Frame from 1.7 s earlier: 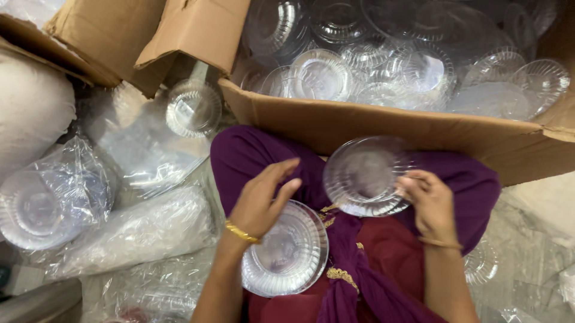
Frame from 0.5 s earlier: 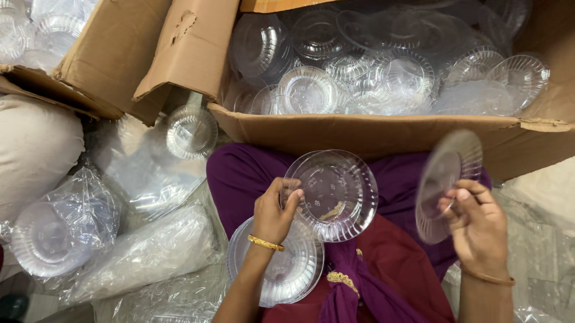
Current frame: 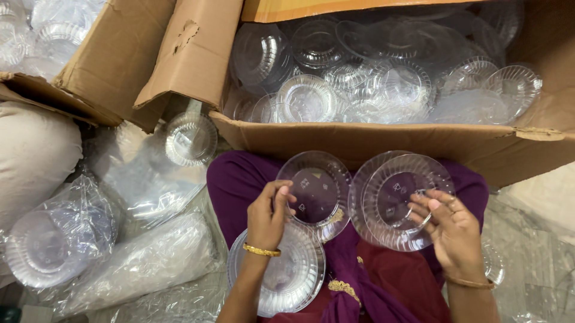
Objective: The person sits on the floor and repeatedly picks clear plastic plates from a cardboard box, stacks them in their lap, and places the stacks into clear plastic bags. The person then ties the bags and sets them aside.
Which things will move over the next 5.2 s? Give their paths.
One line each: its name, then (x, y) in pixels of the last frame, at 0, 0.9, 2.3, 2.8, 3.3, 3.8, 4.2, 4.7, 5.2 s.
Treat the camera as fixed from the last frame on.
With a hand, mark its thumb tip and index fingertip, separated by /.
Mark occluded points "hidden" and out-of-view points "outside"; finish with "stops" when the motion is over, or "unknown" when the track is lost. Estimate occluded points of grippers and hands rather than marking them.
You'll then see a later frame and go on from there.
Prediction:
stack of clear plastic plates: (278, 268) (280, 266) (291, 256) (291, 256) (298, 257) (290, 253) (290, 254) (295, 255) (296, 253)
left hand: (289, 188)/(294, 184) (269, 236)/(265, 219) (284, 207)/(284, 201) (262, 206)/(269, 192) (297, 214)/(295, 206) (313, 224)/(313, 206) (283, 198)/(286, 183) (289, 206)/(287, 201) (297, 202)/(294, 190)
right hand: (433, 201)/(428, 194) (352, 221)/(356, 201) (375, 210)/(372, 202) (406, 193)/(407, 178) (403, 202)/(415, 182) (408, 208)/(405, 202) (391, 215)/(395, 197) (399, 211)/(404, 199) (419, 201)/(419, 195)

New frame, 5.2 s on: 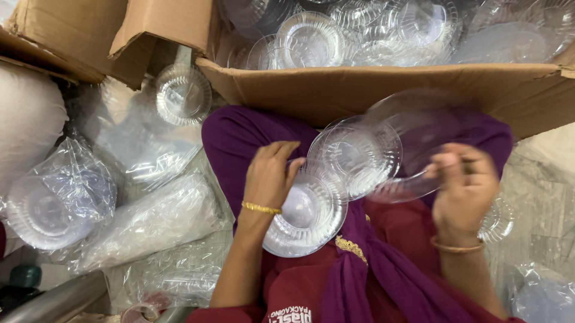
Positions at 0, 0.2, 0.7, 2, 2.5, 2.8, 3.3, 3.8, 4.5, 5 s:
stack of clear plastic plates: (301, 212) (303, 212) (301, 213) (295, 217) (296, 215) (296, 215) (296, 215) (294, 217) stops
clear plastic plate: hidden hidden hidden (368, 166) (397, 162) (501, 150) (481, 227) stops
left hand: (301, 160)/(298, 147) (291, 169)/(288, 163) (302, 161)/(299, 156) (280, 188)/(274, 176) (271, 162)/(270, 155) (283, 153)/(283, 146) (303, 137)/(303, 126) (291, 176)/(288, 168) (273, 174)/(271, 167) (294, 187)/(287, 178)
right hand: (433, 155)/(434, 148) (416, 160)/(425, 147) (401, 160)/(402, 151) (410, 172)/(404, 162) (437, 167)/(432, 158) (533, 172)/(529, 173) (539, 225)/(548, 238) (404, 176)/(400, 165) (413, 154)/(419, 140) (415, 159)/(410, 152)

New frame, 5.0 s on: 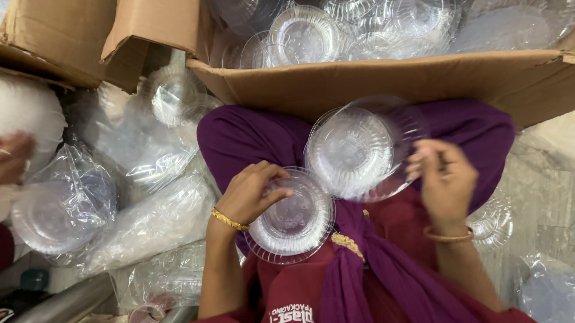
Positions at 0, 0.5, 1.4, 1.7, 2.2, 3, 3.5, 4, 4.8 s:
clear plastic plate: hidden (315, 208) (312, 191) (322, 188) (320, 196) (431, 127) hidden hidden hidden
left hand: (292, 186)/(284, 177) (290, 162)/(291, 158) (272, 158)/(279, 157) (275, 158)/(280, 163) (284, 174)/(278, 171) (282, 177)/(275, 168) (297, 167)/(284, 170) (286, 150)/(280, 147) (280, 136)/(283, 124)
right hand: (414, 152)/(409, 146) (355, 185)/(347, 175) (348, 182)/(341, 169) (360, 179)/(352, 170) (355, 193)/(354, 151) (444, 152)/(477, 119) (378, 163)/(375, 158) (401, 163)/(397, 148) (410, 161)/(410, 151)

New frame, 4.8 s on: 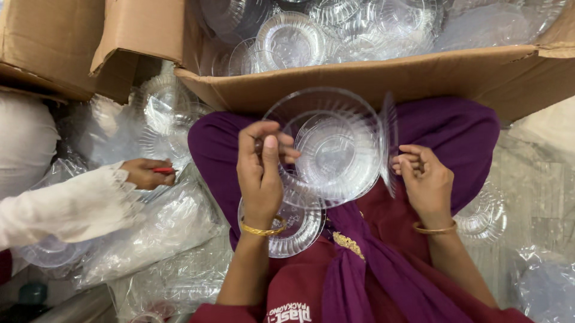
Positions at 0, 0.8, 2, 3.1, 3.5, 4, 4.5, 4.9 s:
left hand: (269, 139)/(272, 127) (282, 168)/(275, 149) (318, 157)/(321, 132) (267, 144)/(274, 133) (283, 140)/(283, 121) (324, 147)/(327, 126) (313, 144)/(306, 109) (290, 123)/(293, 111)
right hand: (402, 159)/(402, 148) (425, 176)/(413, 170) (388, 171)/(388, 158) (412, 154)/(412, 146) (484, 145)/(489, 144) (486, 142)/(490, 140) (519, 145)/(524, 143) (424, 156)/(422, 143)

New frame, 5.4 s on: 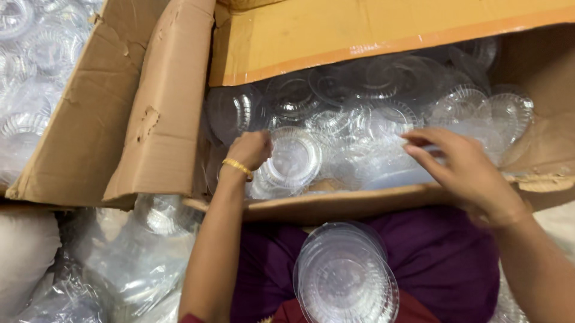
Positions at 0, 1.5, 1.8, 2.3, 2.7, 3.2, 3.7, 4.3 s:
stack of clear plastic plates: (345, 275) (345, 275) (345, 275) (345, 275) (340, 270) (346, 289) (480, 321) (471, 311)
left hand: (266, 148)/(269, 147) (339, 278)/(351, 285) (296, 271)/(303, 256) (286, 268)/(277, 237) (306, 246)/(299, 221) (326, 265)/(314, 237) outside/(445, 272) (429, 300)/(444, 253)
right hand: (412, 156)/(410, 140) (451, 286)/(445, 264) (481, 284)/(475, 272) (423, 273)/(422, 254) (359, 276)/(383, 248) (371, 291)/(380, 263) outside/(553, 318) (498, 311)/(510, 292)

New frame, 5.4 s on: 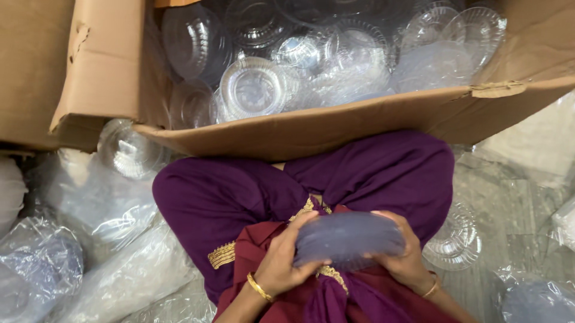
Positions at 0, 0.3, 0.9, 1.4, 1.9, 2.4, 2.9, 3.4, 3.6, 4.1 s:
stack of clear plastic plates: (349, 240) (356, 268) (344, 239) (336, 219) (313, 227) (323, 233) (389, 232) (381, 251) (378, 248) (364, 239)
left hand: (328, 261)/(315, 217) (323, 274)/(321, 237) (306, 243)/(309, 217) (191, 225)/(197, 207) (272, 207)/(270, 193) (294, 232)/(287, 186) (370, 254)/(348, 191) (350, 255)/(344, 221) (329, 242)/(330, 213) (315, 227)/(315, 212)
right hand: (365, 249)/(373, 214) (371, 251)/(381, 225) (371, 237)/(357, 208) (358, 220)/(349, 202) (369, 208)/(344, 195) (386, 221)/(352, 197) (373, 221)/(355, 193) (370, 241)/(351, 217) (369, 234)/(351, 211) (366, 231)/(345, 209)

